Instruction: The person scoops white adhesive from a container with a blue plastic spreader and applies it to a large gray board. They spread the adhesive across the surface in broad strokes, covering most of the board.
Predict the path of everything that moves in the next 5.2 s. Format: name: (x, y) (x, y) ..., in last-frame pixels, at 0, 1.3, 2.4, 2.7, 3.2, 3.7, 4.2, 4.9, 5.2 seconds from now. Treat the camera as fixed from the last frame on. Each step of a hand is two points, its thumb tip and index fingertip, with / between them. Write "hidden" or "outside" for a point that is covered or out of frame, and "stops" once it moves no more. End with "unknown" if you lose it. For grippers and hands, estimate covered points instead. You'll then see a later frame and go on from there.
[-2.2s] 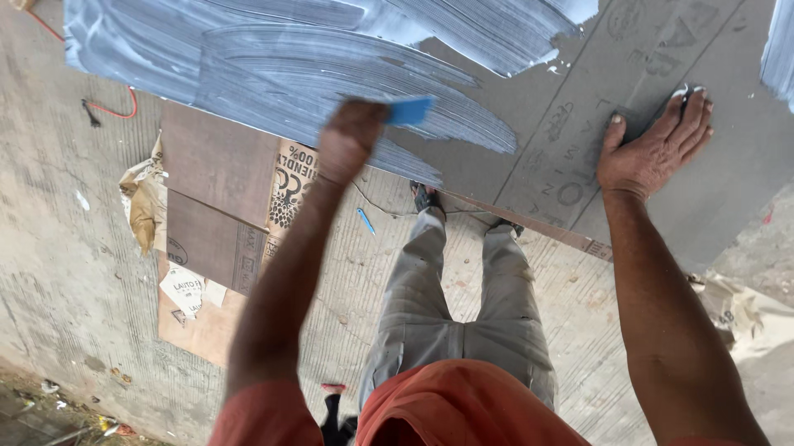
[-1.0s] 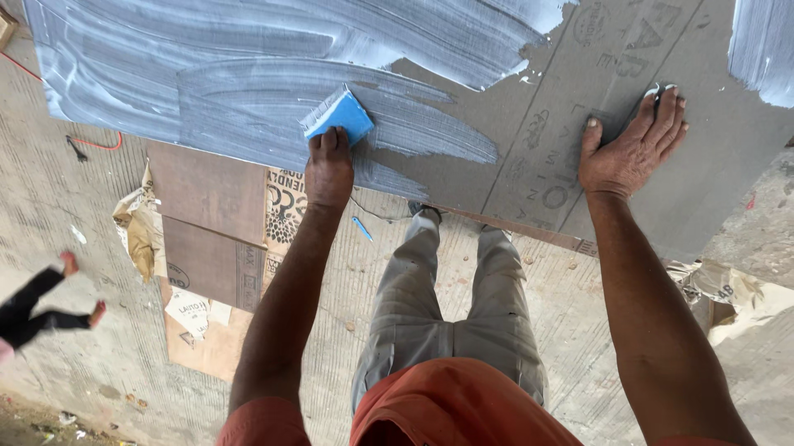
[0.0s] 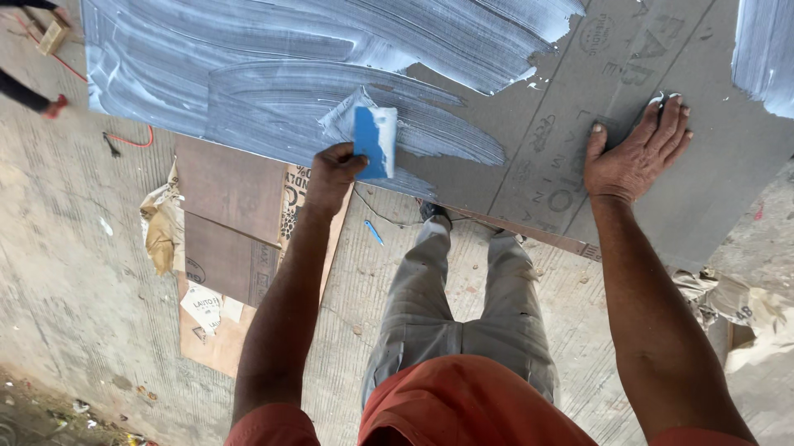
blue plastic spreader: (375, 142) (371, 215) (410, 190) (390, 222) (385, 208) (326, 149) (494, 194) (451, 171) (363, 111)
left hand: (366, 161)/(371, 153) (371, 233)/(370, 216) (409, 208)/(407, 194) (392, 234)/(389, 223) (385, 219)/(384, 225) (324, 173)/(323, 164) (476, 215)/(474, 203) (443, 198)/(445, 190) (360, 135)/(365, 127)
right hand: (602, 123)/(660, 97) (601, 116)/(661, 91) (615, 125)/(678, 100) (612, 122)/(672, 98) (611, 128)/(670, 103) (608, 126)/(667, 103) (603, 125)/(661, 104) (602, 130)/(658, 111) (599, 129)/(656, 110)

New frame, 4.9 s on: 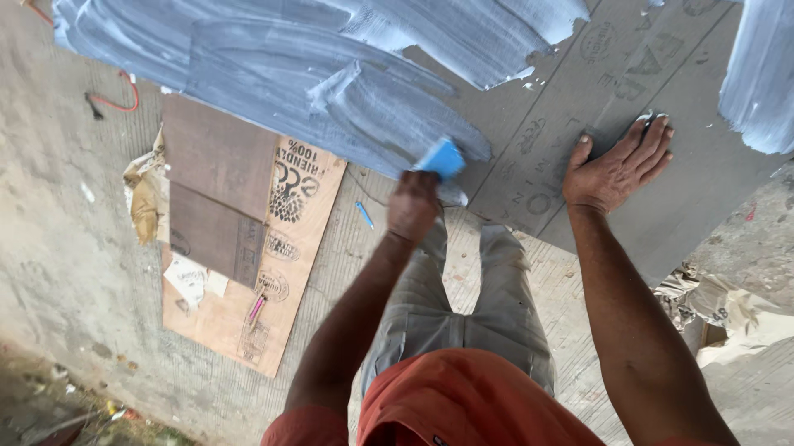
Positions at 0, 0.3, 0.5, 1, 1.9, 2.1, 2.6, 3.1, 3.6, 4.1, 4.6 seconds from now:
blue plastic spreader: (439, 161) (354, 93) (306, 72) (473, 170) (451, 73) (510, 134) (368, 51) (491, 154) (366, 114) (515, 202) (296, 103)
left hand: (429, 188)/(432, 180) (350, 118)/(355, 110) (299, 90)/(302, 89) (465, 200)/(463, 192) (446, 102)/(442, 95) (492, 162)/(490, 156) (363, 76)/(361, 74) (456, 148)/(456, 141) (362, 130)/(363, 136) (482, 208)/(483, 201) (303, 118)/(304, 124)

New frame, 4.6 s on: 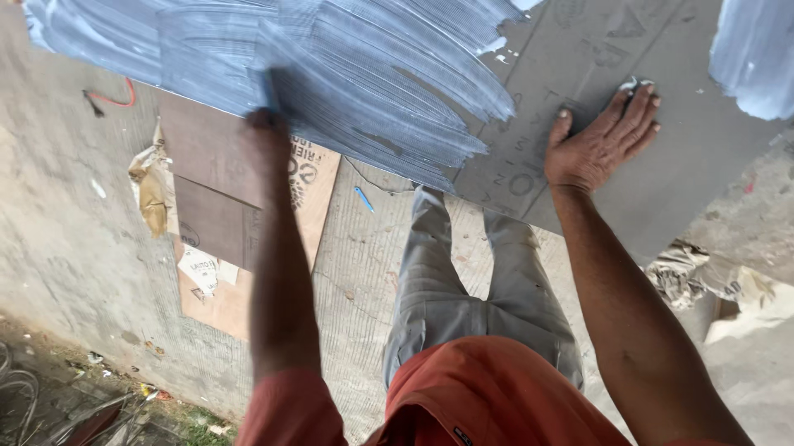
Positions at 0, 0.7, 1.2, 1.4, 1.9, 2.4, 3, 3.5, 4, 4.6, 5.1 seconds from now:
blue plastic spreader: (268, 90) (443, 142) (388, 168) (387, 200) (377, 129) (485, 148) (433, 65) (506, 0) outside (432, 137) (448, 125)
left hand: (277, 106)/(279, 111) (424, 159)/(425, 153) (375, 181)/(383, 169) (367, 193)/(371, 186) (380, 157)/(376, 155) (461, 156)/(457, 151) (427, 89)/(424, 87) outside outside (413, 122)/(425, 120) unknown
right hand: (572, 104)/(633, 84) (572, 100)/(633, 80) (576, 102)/(640, 80) (575, 100)/(639, 77) (575, 103)/(636, 83) (569, 94)/(636, 70) (563, 97)/(629, 71) (565, 95)/(630, 67) (561, 106)/(623, 83) stops

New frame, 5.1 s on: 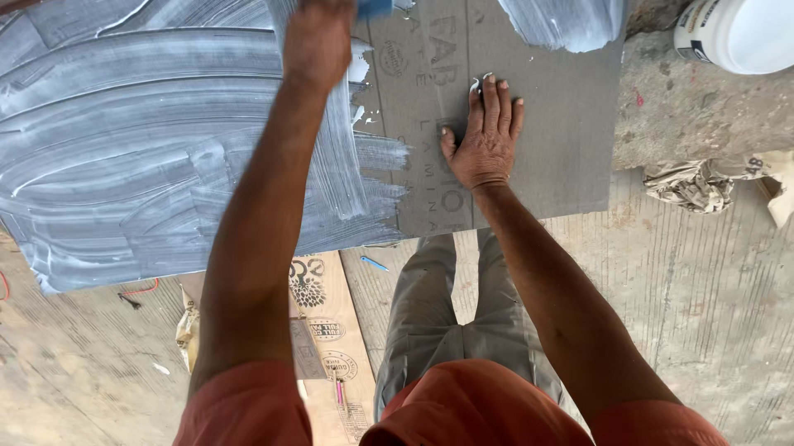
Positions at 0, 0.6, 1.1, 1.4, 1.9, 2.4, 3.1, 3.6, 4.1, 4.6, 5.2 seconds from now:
blue plastic spreader: (364, 187) (372, 168) (378, 194) (348, 220) (354, 227) (369, 234) (373, 215) (452, 132) (433, 129) (412, 90) (408, 119)
white adhesive container: (741, 33) (741, 33) (741, 33) (741, 33) (741, 33) (727, 1) outside outside (572, 2) (455, 81) outside
right hand: (443, 119)/(477, 76) (443, 119)/(476, 74) (445, 123)/(480, 73) (443, 126)/(475, 71) (668, 63)/(770, 17) (643, 31)/outside (667, 40)/outside (702, 43)/outside outside (587, 38)/outside (568, 44)/outside

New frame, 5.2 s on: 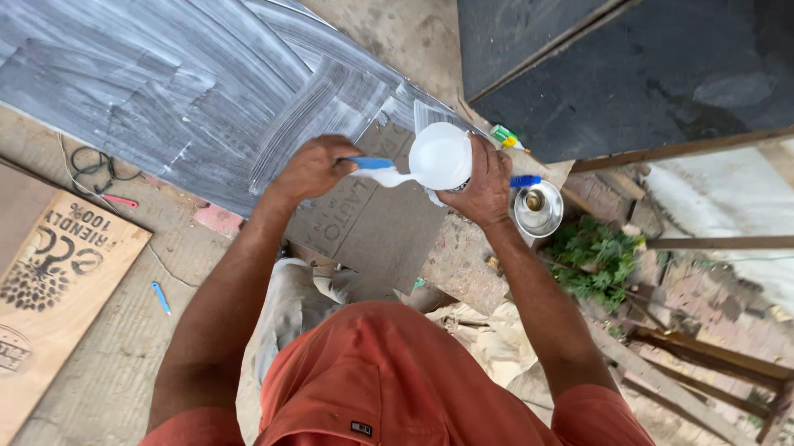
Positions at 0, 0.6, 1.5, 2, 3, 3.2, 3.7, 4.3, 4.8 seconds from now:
blue plastic spreader: (368, 165) (359, 172) (376, 247) (334, 209) (325, 151) (312, 148) (283, 135) (313, 134) (305, 105)
white adhesive container: (443, 159) (486, 180) (488, 218) (500, 226) (501, 240) stops
large gray laminate board: (211, 93) (211, 93) (211, 93) (211, 93) (230, 95) (221, 86) (203, 79) (225, 71) (225, 71)
left hand: (356, 167)/(361, 159) (351, 174)/(353, 168) (359, 251)/(368, 245) (329, 218)/(329, 209) (316, 151)/(320, 145) (306, 148)/(309, 142) (279, 137)/(282, 130) (308, 140)/(310, 128) (306, 107)/(304, 102)
right hand: (438, 190)/(472, 134) (459, 206)/(506, 176) (460, 234)/(501, 218) (469, 225)/(514, 234) (417, 251)/(426, 243) (404, 238)/(415, 230) (368, 235)/(393, 225) (338, 252)/(355, 229) (333, 256)/(351, 231)

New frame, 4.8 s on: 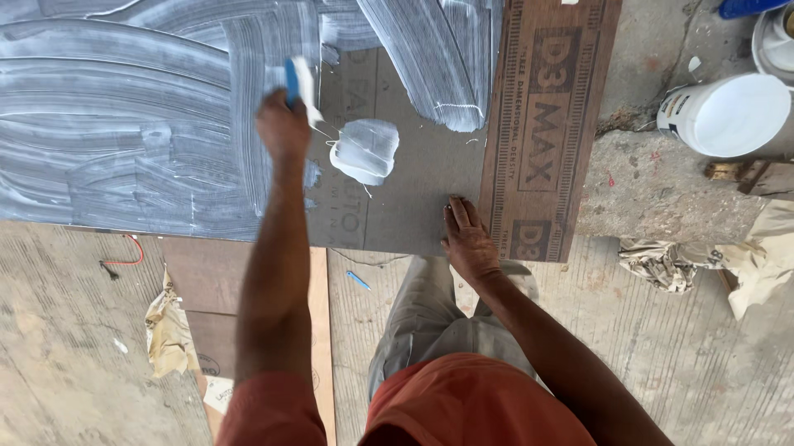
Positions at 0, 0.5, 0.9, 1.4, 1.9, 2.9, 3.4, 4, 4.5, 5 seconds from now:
blue plastic spreader: (299, 87) (412, 77) (554, 117) (569, 232) (243, 120) (539, 188) (550, 239) (251, 56) (465, 69) (556, 188)
left hand: (302, 88)/(296, 82) (415, 94)/(412, 81) (547, 130)/(548, 116) (549, 226)/(549, 214) (243, 123)/(240, 122) (536, 198)/(542, 183) (519, 239)/(520, 236) (261, 72)/(258, 66) (476, 92)/(468, 76) (538, 195)/(546, 183)
right hand: (439, 240)/(447, 200) (438, 236)/(442, 198) (435, 213)/(444, 180) (431, 214)/(439, 188) (435, 237)/(441, 198) (426, 225)/(427, 198) (425, 247)/(428, 212) (438, 249)/(432, 219) (437, 247)/(428, 219) (422, 240)/(423, 212)

